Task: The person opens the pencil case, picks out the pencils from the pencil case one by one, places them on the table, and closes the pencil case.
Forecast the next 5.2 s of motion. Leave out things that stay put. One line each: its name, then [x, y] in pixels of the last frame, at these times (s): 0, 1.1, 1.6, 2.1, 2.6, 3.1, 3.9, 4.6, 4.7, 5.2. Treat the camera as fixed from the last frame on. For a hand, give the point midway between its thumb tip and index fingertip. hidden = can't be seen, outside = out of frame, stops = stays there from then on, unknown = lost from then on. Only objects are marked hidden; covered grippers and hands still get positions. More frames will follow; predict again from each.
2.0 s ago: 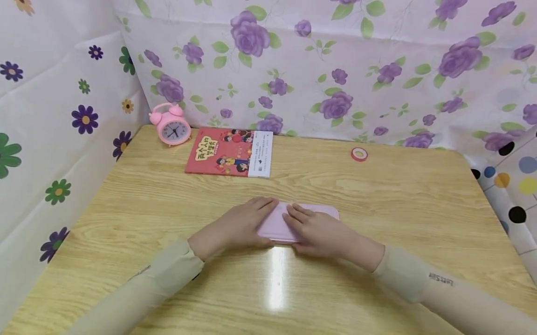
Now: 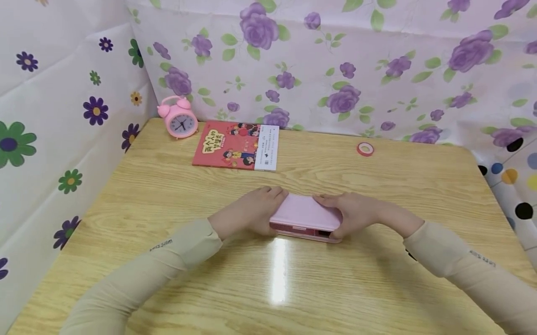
pink pencil case: [300, 217] [301, 215] [301, 214] [300, 204] stops
green pencil: hidden hidden hidden hidden hidden hidden [305, 206] [308, 205] [316, 206] [371, 222]
left hand: [280, 212] [258, 204] [263, 212] [264, 212] [264, 213] [265, 212] [265, 217] stops
right hand: [317, 214] [325, 211] [330, 195] [325, 164] [322, 164] [325, 180] [301, 210] [313, 208] [320, 209] [368, 226]

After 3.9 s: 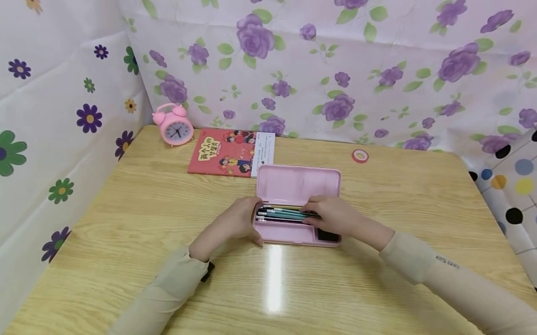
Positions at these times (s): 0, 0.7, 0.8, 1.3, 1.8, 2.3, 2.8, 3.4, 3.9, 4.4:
green pencil: [302, 213] [305, 211] [313, 213] [368, 228] [367, 241] [363, 246] stops
green pencil: hidden hidden hidden hidden hidden hidden hidden [300, 215] [304, 215] [325, 212]
right hand: [298, 216] [309, 214] [317, 216] [365, 232] [361, 243] [358, 234] [330, 212] [301, 216] [303, 218] [325, 215]

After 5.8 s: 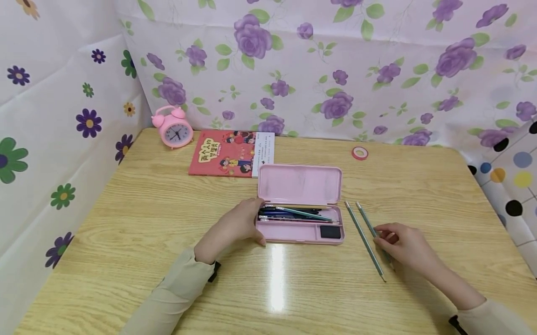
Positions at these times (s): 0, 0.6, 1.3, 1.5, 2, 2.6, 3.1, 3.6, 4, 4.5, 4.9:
green pencil: [300, 213] [300, 213] [306, 215] [307, 214] [308, 214] [352, 214] [399, 229] [388, 231] [386, 234] stops
right hand: [368, 233] [347, 211] [312, 214] [311, 216] [312, 215] [351, 217] [394, 232] [383, 234] [380, 230] [340, 203] [314, 206]

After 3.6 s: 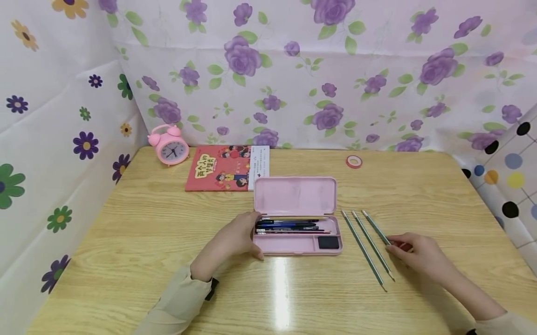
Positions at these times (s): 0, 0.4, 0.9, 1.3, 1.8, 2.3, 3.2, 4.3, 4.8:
yellow pencil: [295, 217] [295, 217] [295, 217] [295, 217] [294, 217] [336, 212] [393, 232] [393, 242] [393, 242]
right hand: [380, 241] [377, 237] [336, 211] [310, 216] [312, 217] [348, 219] [401, 251] [362, 224] [317, 225]

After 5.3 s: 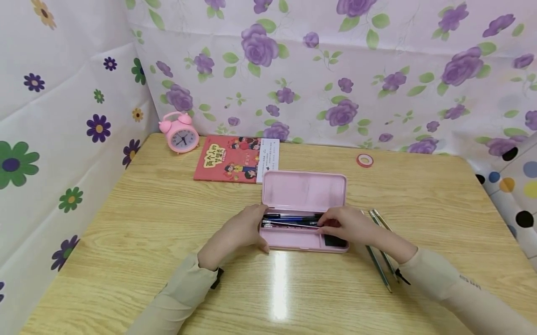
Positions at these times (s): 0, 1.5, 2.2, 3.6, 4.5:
black pencil: [301, 226] [388, 226] [414, 243] stops
right hand: [314, 228] [397, 239] [418, 257] [375, 221] [314, 229]

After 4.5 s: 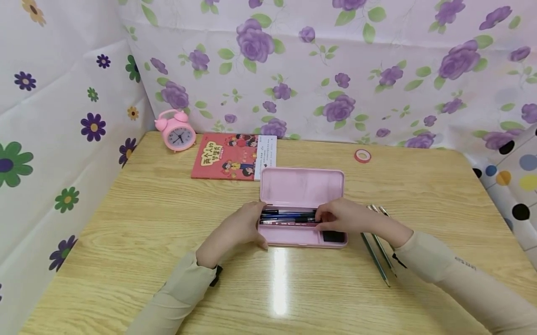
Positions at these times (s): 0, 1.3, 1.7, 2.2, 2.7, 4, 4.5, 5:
red patterned pencil: [302, 223] [358, 218] [402, 223] [412, 233] [414, 243] [408, 238] stops
right hand: [312, 226] [367, 229] [409, 237] [419, 250] [413, 252] [312, 224] [306, 228] [306, 227]

